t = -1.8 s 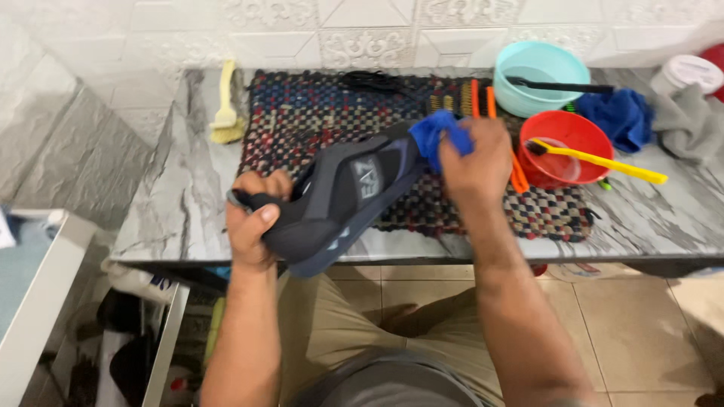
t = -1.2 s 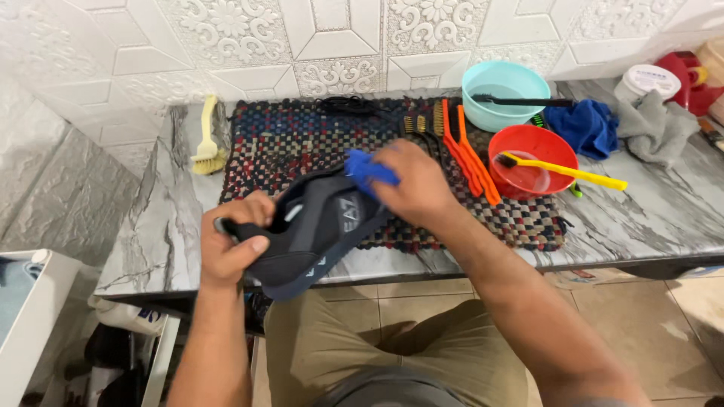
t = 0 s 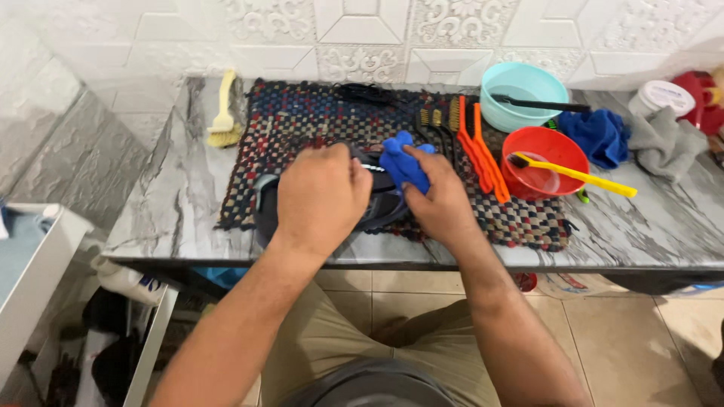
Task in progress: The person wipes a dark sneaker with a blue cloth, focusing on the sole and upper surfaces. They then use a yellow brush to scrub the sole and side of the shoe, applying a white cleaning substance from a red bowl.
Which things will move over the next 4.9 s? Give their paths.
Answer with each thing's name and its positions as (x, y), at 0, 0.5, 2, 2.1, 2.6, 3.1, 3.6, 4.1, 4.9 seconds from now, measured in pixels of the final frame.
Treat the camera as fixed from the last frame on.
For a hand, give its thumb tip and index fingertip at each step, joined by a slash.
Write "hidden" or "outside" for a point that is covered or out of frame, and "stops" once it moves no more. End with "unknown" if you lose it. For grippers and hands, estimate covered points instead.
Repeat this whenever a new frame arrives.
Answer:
dark gray sneaker: (371, 192) (341, 214) (362, 198) (360, 202) (344, 211) (345, 208) (356, 202) (358, 197) (333, 181)
blue wiping cloth: (405, 162) (382, 155) (417, 134) (398, 144) (372, 157) (379, 165) (426, 155) (471, 162) (449, 150)
left hand: (361, 166)/(348, 175) (373, 139)/(363, 172) (351, 156)/(356, 170) (354, 149)/(363, 163) (340, 178)/(350, 139) (339, 195)/(341, 167) (334, 186)/(341, 156) (332, 242)/(287, 154) (290, 185)/(275, 168)
right hand: (408, 191)/(405, 151) (370, 178)/(376, 157) (395, 165)/(404, 176) (401, 166)/(403, 168) (373, 204)/(370, 194) (377, 188)/(372, 152) (432, 178)/(431, 165) (490, 164)/(494, 144) (449, 168)/(455, 148)

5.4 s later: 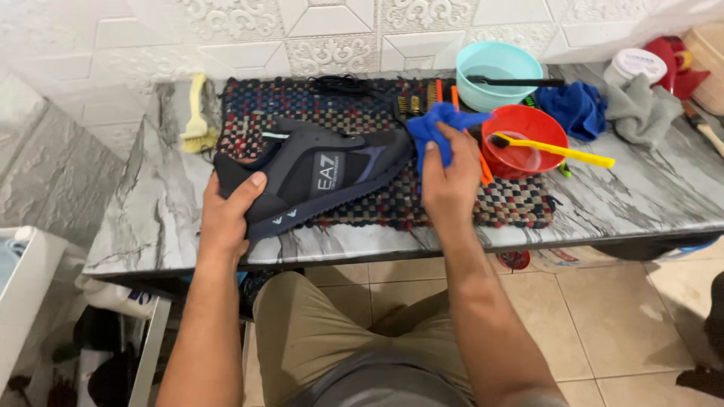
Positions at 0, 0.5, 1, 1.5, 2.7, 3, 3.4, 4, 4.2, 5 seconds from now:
dark gray sneaker: (311, 175) (307, 180) (294, 162) (401, 135) (315, 125) (310, 113) (334, 118) (392, 158) (359, 82) (347, 76)
blue wiping cloth: (439, 129) (388, 159) (386, 201) (481, 160) (409, 154) (365, 148) (413, 144) (469, 60) (399, 89) (385, 135)
left hand: (265, 176)/(247, 168) (267, 183)/(254, 176) (208, 189)/(217, 172) (265, 129)/(275, 116) (318, 128)/(248, 66) (304, 127)/(242, 63) (345, 130)/(282, 51) (387, 74)/(416, 36) (306, 54)/(379, 27) (375, 146)/(334, 10)
right hand: (428, 156)/(433, 139) (386, 196)/(381, 179) (388, 227)/(392, 202) (455, 157)/(498, 103) (417, 183)/(409, 158) (365, 189)/(357, 186) (406, 182)/(419, 146) (411, 128)/(439, 78) (380, 131)/(385, 112) (392, 172)/(375, 152)

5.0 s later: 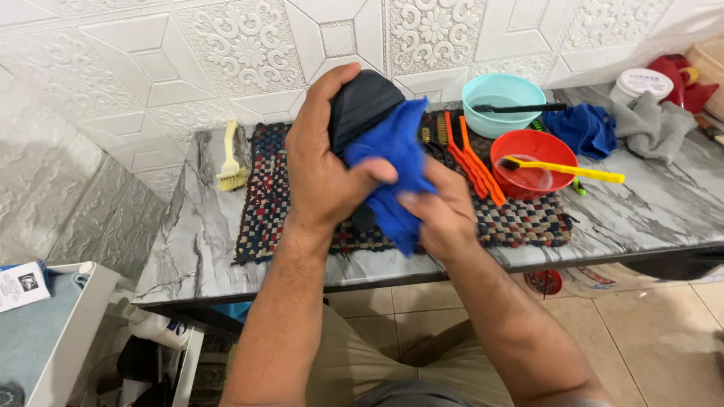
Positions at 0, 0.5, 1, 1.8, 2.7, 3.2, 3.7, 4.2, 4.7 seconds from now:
dark gray sneaker: (360, 124) (334, 122) (344, 138) (314, 187) (361, 194) (335, 184) stops
blue wiping cloth: (396, 167) (364, 130) (386, 162) (376, 196) (440, 213) (394, 235) (393, 281) (403, 289) (440, 307)
left hand: (385, 177)/(349, 73) (307, 101)/(320, 71) (318, 97)/(298, 69) (302, 250)/(209, 194) (367, 284)/(365, 273) (378, 259)/(355, 219) (365, 223)/(370, 238) (397, 272)/(360, 266) (375, 248)/(335, 195)
right hand: (403, 199)/(388, 183) (347, 167)/(334, 159) (378, 195)/(368, 180) (380, 227)/(373, 217) (462, 230)/(456, 187) (425, 259)/(422, 215) (427, 301)/(412, 260) (464, 267)/(449, 274) (460, 333)/(458, 320)

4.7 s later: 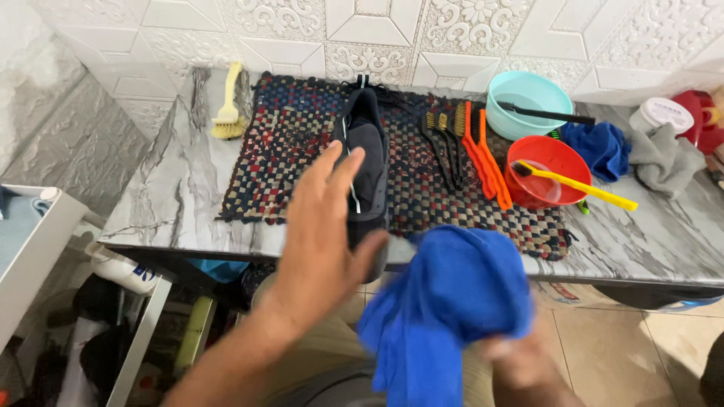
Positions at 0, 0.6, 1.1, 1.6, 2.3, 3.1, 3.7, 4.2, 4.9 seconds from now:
dark gray sneaker: (368, 175) (368, 175) (357, 208) (356, 197) (360, 195) (370, 198) (369, 202) (370, 198) (352, 178)
blue wiping cloth: (443, 305) (402, 322) (424, 158) (417, 214) (420, 232) (465, 223) (442, 215) (446, 214) (492, 202)
left hand: (385, 231)/(355, 164) (372, 304)/(434, 233) (395, 144)/(387, 145) (386, 139)/(383, 152) (387, 129)/(382, 142) (374, 161)/(359, 142) (379, 170)/(356, 154) (376, 174)/(356, 161) (350, 140)/(333, 137)
right hand: (460, 335)/(461, 322) (441, 247)/(434, 220) (376, 197)/(384, 182) (396, 234)/(381, 227) (425, 231)/(424, 234) (426, 242)/(424, 219) (432, 220)/(449, 198) (440, 210)/(444, 212) (493, 200)/(495, 199)

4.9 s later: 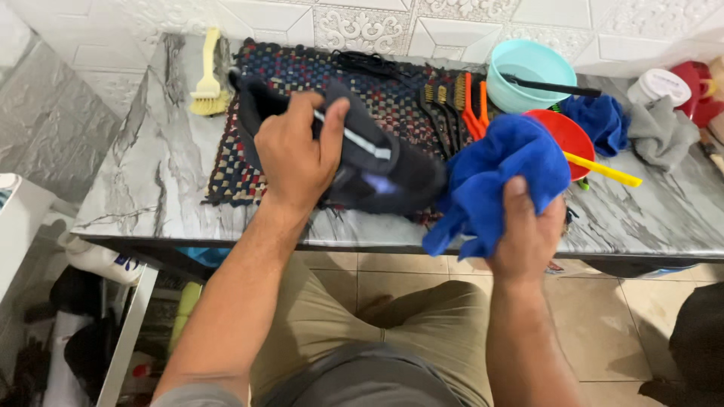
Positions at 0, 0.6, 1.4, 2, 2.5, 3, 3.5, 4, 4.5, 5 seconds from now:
dark gray sneaker: (351, 158) (362, 142) (359, 155) (360, 148) (354, 162) (334, 167) (318, 162) (293, 154) (298, 155) (280, 163)
blue wiping cloth: (498, 181) (406, 203) (445, 208) (409, 199) (451, 192) (391, 245) (441, 185) (327, 163) (348, 135) (378, 139)
left hand: (347, 117)/(327, 114) (361, 107)/(340, 112) (369, 109)/(346, 107) (367, 121)/(350, 116) (401, 211)/(315, 150) (289, 227)/(293, 155) (342, 267)/(307, 206) (307, 260)/(283, 211) (296, 259)/(272, 208) (252, 258)/(216, 194)
right hand: (500, 179)/(502, 178) (391, 229)/(370, 211) (448, 242)/(446, 236) (392, 224)/(409, 193) (456, 182)/(464, 171) (440, 244)/(428, 236) (408, 254)/(382, 224) (333, 189)/(322, 156) (341, 152)/(339, 146) (376, 155)/(374, 136)

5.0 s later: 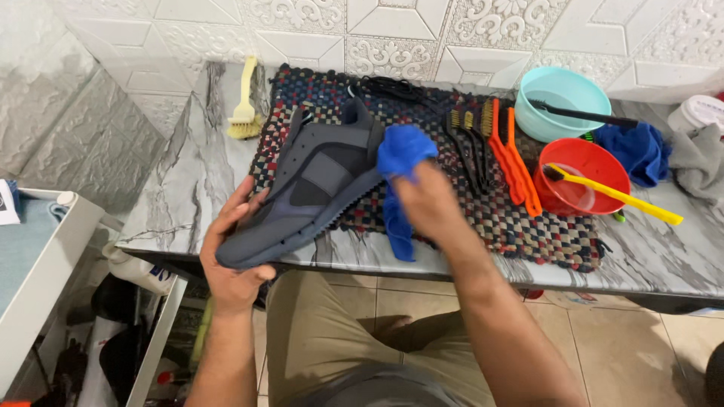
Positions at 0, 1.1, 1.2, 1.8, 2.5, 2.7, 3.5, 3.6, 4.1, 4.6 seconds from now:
dark gray sneaker: (308, 187) (312, 195) (317, 189) (317, 184) (316, 184) (309, 189) (343, 161) (359, 165) (390, 100) (390, 150)
blue wiping cloth: (403, 164) (408, 179) (390, 197) (306, 277) (343, 241) (365, 227) (412, 206) (414, 218) (474, 160) (470, 197)
left hand: (277, 278)/(248, 214) (303, 288)/(269, 227) (308, 283)/(273, 224) (300, 273)/(283, 233) (294, 280)/(271, 228) (291, 271)/(268, 224) (282, 276)/(268, 214) (293, 278)/(285, 217) (381, 145)/(359, 96) (393, 142)/(374, 138)
right hand: (401, 180)/(399, 161) (379, 216)/(386, 213) (369, 242)/(368, 230) (310, 327)/(318, 304) (361, 252)/(351, 230) (391, 213)/(390, 200) (427, 157)/(441, 134) (434, 160)/(458, 132) (443, 151)/(533, 148) (512, 123)/(507, 149)

